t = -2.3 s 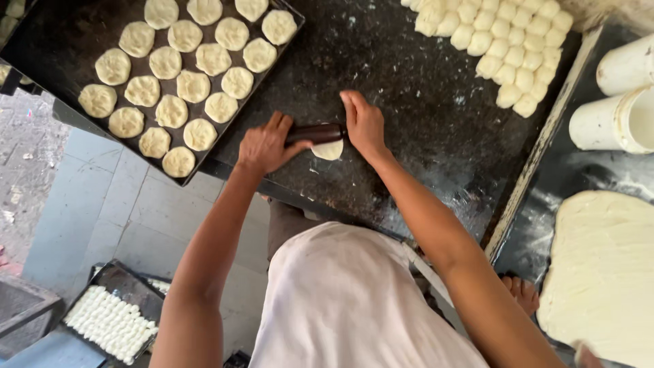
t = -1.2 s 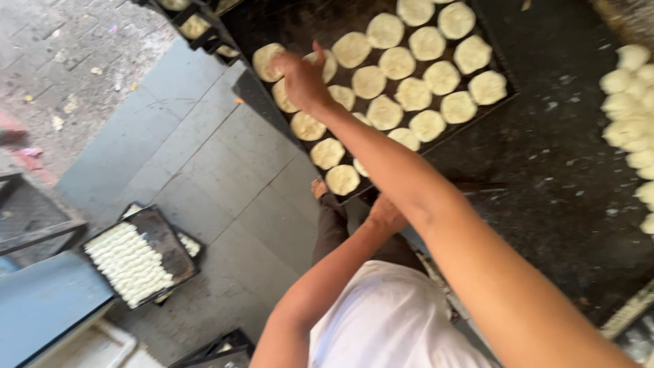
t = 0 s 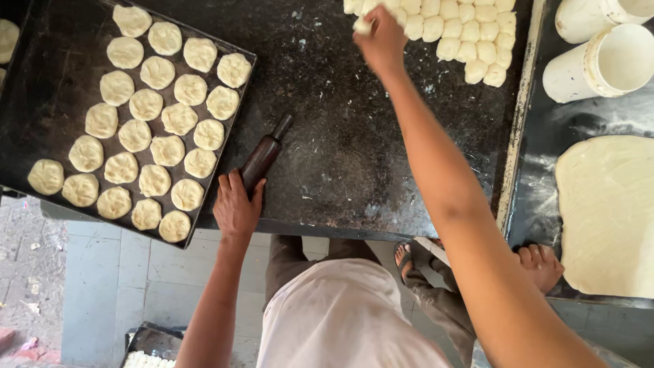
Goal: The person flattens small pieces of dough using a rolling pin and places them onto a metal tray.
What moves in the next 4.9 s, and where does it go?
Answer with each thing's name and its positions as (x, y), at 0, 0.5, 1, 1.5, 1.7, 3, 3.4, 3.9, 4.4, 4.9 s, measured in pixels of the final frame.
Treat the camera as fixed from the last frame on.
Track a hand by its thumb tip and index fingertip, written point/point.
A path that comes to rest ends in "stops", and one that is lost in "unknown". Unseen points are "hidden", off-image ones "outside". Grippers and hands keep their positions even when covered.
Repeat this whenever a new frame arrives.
dark wooden rolling pin: (260, 162) (255, 156) (258, 158) (273, 155) (299, 170) hidden (265, 185) (265, 172) (260, 161) (260, 154)
small dough piece: (363, 27) (316, 106) (306, 124) (63, 138) stops
small dough piece: hidden (370, 30) (370, 30) (370, 30) (370, 30) hidden hidden (384, 18) (329, 125) (314, 114)
left hand: (266, 182)/(237, 174) (261, 175)/(232, 167) (262, 176)/(234, 168) (279, 177)/(251, 166) (300, 188)/(274, 170) (265, 194)/(257, 181) (258, 205)/(252, 191) (265, 184)/(240, 173) (267, 179)/(238, 172) (267, 178)/(239, 171)
right hand: (353, 37)/(366, 27) (326, 113)/(315, 100) (315, 131)/(299, 122) (310, 178)/(309, 154) (327, 130)/(322, 122) (29, 107)/(16, 115) (118, 145)/(110, 141) (388, 22)/(380, 11) (336, 139)/(331, 119) (327, 135)/(314, 122)

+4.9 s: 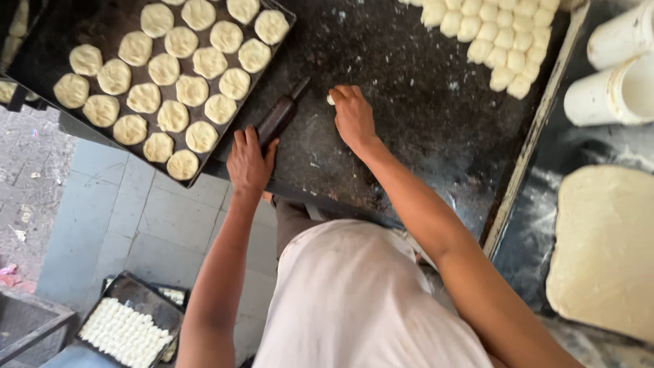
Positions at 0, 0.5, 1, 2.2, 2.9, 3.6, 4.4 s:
dark wooden rolling pin: (275, 121) (283, 140) (314, 129) (276, 143) (296, 132) (291, 123) (339, 130)
small dough piece: (333, 98) (336, 149) (122, 45) stops
small dough piece: (432, 16) (432, 16) (432, 16) hidden (455, 6) (336, 121) (140, 17)
left hand: (278, 145)/(252, 133) (286, 148)/(260, 131) (310, 144)/(291, 116) (273, 164)/(262, 148) (291, 149)/(269, 131) (295, 139)/(267, 125) (336, 136)/(313, 109)
right hand: (342, 117)/(332, 101) (300, 176)/(315, 130) (347, 112)/(345, 106) (119, 32)/(90, 19) (460, 21)/(456, 5) (352, 125)/(345, 105) (370, 100)/(369, 99)

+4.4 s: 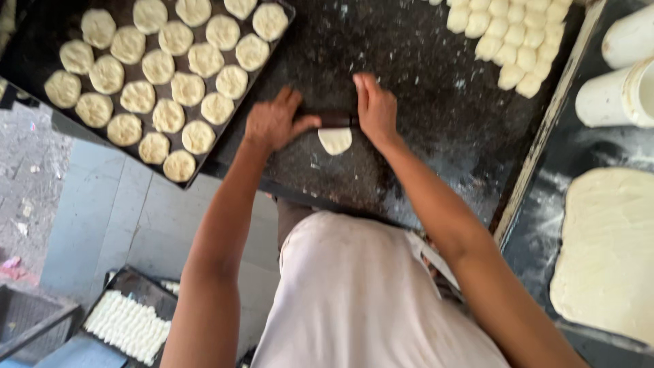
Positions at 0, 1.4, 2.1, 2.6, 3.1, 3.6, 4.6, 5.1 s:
dark wooden rolling pin: (325, 120) (257, 133) (275, 111) (279, 109) (292, 115) (322, 114) (271, 124) (275, 130)
small dough piece: hidden hidden (430, 9) (355, 82) (339, 134) (335, 131) outside outside
left hand: (321, 126)/(298, 97) (260, 150)/(246, 127) (280, 127)/(252, 112) (283, 125)/(255, 111) (296, 128)/(270, 111) (320, 135)/(297, 107) (269, 141)/(254, 120) (269, 145)/(260, 120)
right hand: (357, 88)/(356, 87) (170, 8)/(199, 26) (438, 34)/(430, 17) (362, 93)/(349, 79) (312, 155)/(331, 116) (349, 93)/(351, 92) outside outside

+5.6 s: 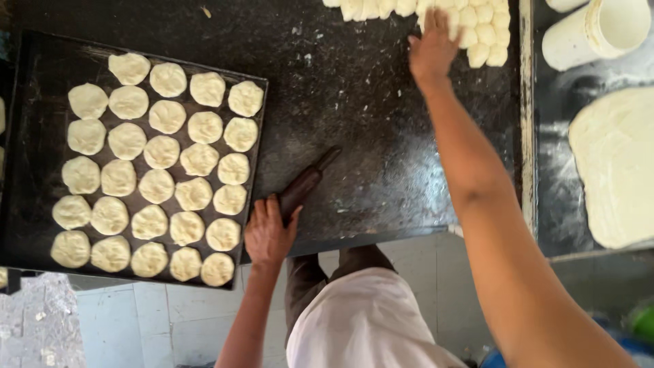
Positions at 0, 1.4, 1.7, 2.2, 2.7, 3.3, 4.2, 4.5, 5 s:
dark wooden rolling pin: (297, 190) (338, 183) (344, 187) (299, 183) (305, 182) (311, 181) (301, 164) (311, 177) (341, 169)
small dough piece: (429, 25) (429, 25) (429, 25) (328, 193) (35, 224) stops
small dough piece: hidden hidden hidden hidden hidden (329, 0) (339, 114) (342, 167) (63, 175)
left hand: (298, 208)/(271, 197) (340, 198)/(310, 186) (346, 206)/(318, 182) (304, 203)/(281, 190) (307, 202)/(301, 186) (307, 200)/(285, 182) (304, 185)/(278, 176) (314, 194)/(289, 185) (347, 178)/(314, 165)
right hand: (411, 32)/(423, 9) (362, 152)/(356, 145) (367, 159)/(361, 152) (311, 201)/(307, 195) outside (320, 39)/(319, 24) (355, 143)/(342, 127) (361, 205)/(354, 166) (360, 128)/(354, 123)

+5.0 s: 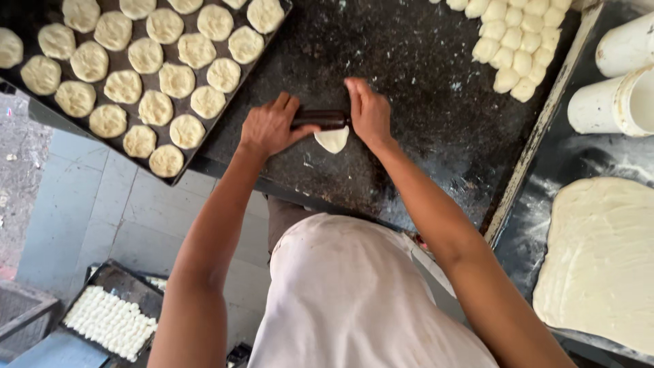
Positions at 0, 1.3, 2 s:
left hand: (318, 130)/(293, 105) (294, 153)/(291, 132) (300, 144)/(288, 117)
right hand: (352, 87)/(350, 81) (105, 12)/(90, 10) unknown

